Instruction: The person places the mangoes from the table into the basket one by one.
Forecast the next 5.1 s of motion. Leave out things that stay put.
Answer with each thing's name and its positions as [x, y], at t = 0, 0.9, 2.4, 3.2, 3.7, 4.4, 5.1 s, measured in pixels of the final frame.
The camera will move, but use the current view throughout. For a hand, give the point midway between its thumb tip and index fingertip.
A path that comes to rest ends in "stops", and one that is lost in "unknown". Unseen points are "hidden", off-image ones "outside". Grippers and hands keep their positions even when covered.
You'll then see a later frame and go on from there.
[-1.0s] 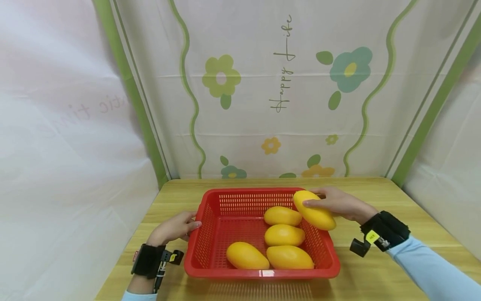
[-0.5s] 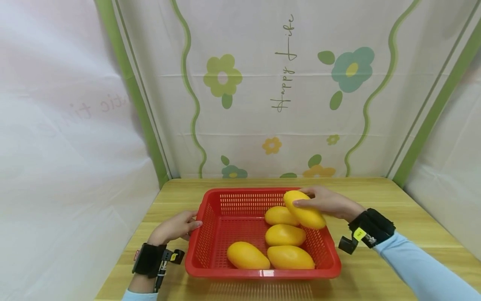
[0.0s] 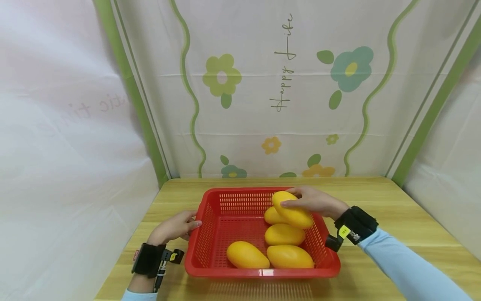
yellow mango: [292, 210] [270, 212] [246, 228] [246, 236] stops
right hand: [282, 204] [260, 212] [236, 227] [235, 234] [245, 219] [292, 190] [333, 190]

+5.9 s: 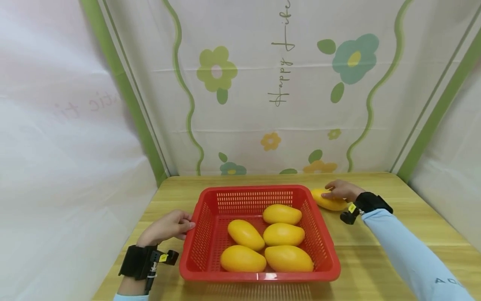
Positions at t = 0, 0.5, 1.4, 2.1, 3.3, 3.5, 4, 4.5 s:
yellow mango: [329, 200] [329, 201] [331, 202] [333, 201] [332, 200] [331, 198] [324, 197] [314, 195]
right hand: [326, 195] [325, 199] [328, 201] [331, 198] [328, 197] [326, 194] [321, 194] [311, 192]

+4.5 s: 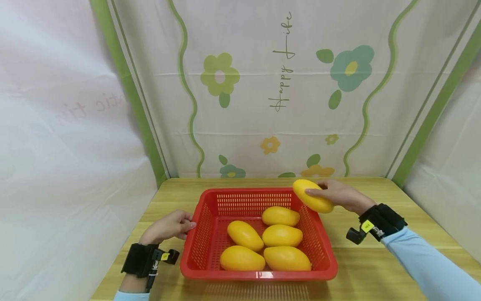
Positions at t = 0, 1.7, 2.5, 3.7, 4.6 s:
yellow mango: [313, 196] [287, 197] [272, 199] [251, 210] [245, 216]
right hand: [309, 194] [282, 196] [268, 197] [246, 211] [241, 215]

